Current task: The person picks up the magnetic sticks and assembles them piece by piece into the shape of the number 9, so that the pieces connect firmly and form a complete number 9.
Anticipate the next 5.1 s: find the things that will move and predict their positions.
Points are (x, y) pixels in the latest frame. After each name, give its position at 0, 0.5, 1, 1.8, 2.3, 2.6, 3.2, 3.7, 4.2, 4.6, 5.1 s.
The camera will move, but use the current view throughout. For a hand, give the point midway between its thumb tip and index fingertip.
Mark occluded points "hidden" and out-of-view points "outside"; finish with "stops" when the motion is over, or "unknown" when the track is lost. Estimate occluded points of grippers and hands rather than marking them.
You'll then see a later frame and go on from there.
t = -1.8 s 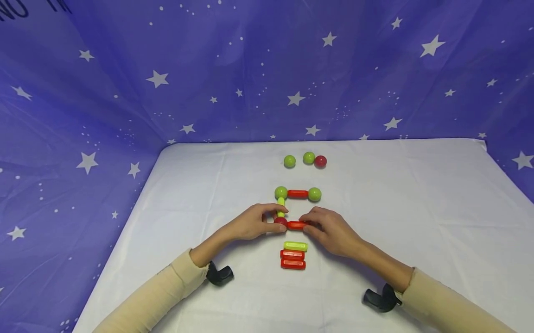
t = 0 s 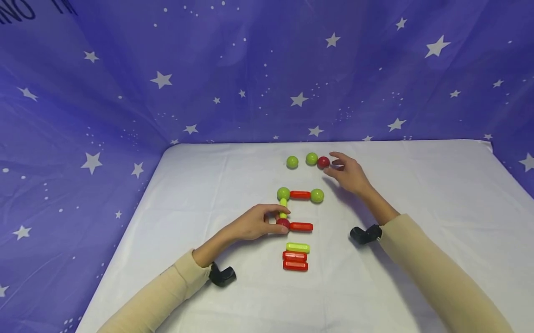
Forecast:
red ball: (323, 163) (323, 163) (324, 164) (325, 164) (327, 164) (330, 167) (330, 178) (328, 189) (327, 206) (325, 221) (324, 227)
right hand: (327, 162) (322, 162) (323, 163) (323, 163) (326, 163) (328, 168) (327, 179) (325, 192) (323, 211) (321, 226) (320, 233)

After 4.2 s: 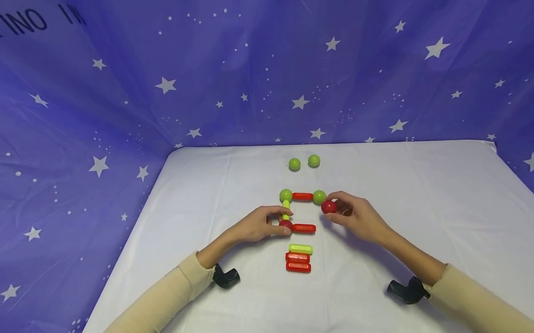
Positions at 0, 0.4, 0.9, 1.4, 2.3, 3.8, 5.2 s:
red ball: (329, 207) (327, 222) (326, 228) stops
right hand: (325, 211) (324, 226) (322, 234) (319, 235) (320, 233) (325, 228) (306, 252)

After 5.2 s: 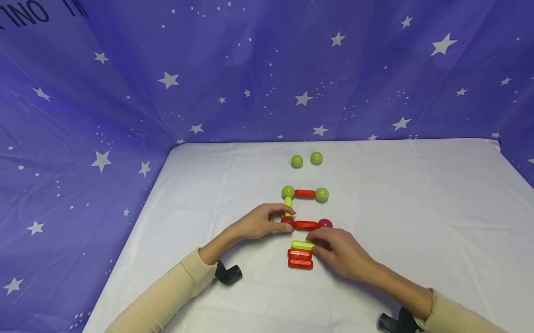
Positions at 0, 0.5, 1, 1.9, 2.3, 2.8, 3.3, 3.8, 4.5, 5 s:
yellow-green magnetic stick: (303, 246) (314, 248) (330, 245) (329, 247) (328, 238) (332, 221) (328, 211) (326, 208) stops
right hand: (308, 249) (319, 254) (333, 253) (324, 250) (325, 239) (327, 219) (324, 211) (322, 208) stops

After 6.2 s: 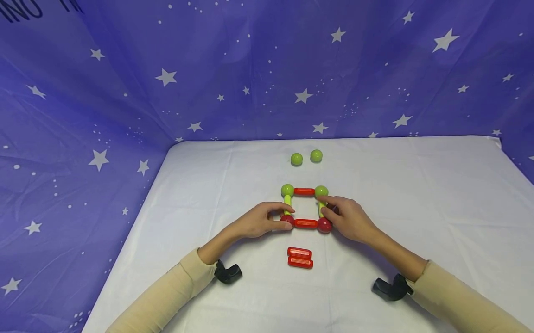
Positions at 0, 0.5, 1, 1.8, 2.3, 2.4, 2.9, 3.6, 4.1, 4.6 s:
red magnetic stick: (300, 253) (300, 253) (300, 253) (300, 253) (300, 253) (300, 253) (300, 253) (299, 253) (308, 254) (325, 254)
right hand: (319, 206) (318, 205) (318, 206) (328, 204) (312, 235) (309, 241) (303, 249) (302, 253) (311, 254) (327, 253)

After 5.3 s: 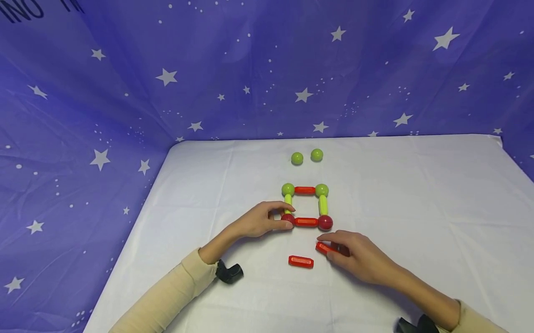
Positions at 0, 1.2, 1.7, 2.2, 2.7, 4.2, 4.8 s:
right hand: (321, 251) (327, 248) (325, 249) (321, 247) (321, 246) (323, 245) (330, 209)

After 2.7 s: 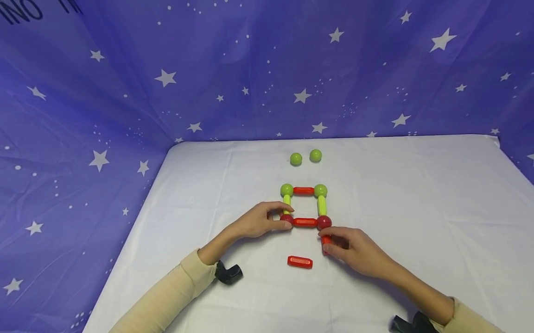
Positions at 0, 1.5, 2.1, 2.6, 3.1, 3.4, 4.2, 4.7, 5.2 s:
right hand: (320, 246) (322, 245) (329, 210) (324, 173) (317, 156) (313, 156) (315, 156) (315, 158) (312, 162)

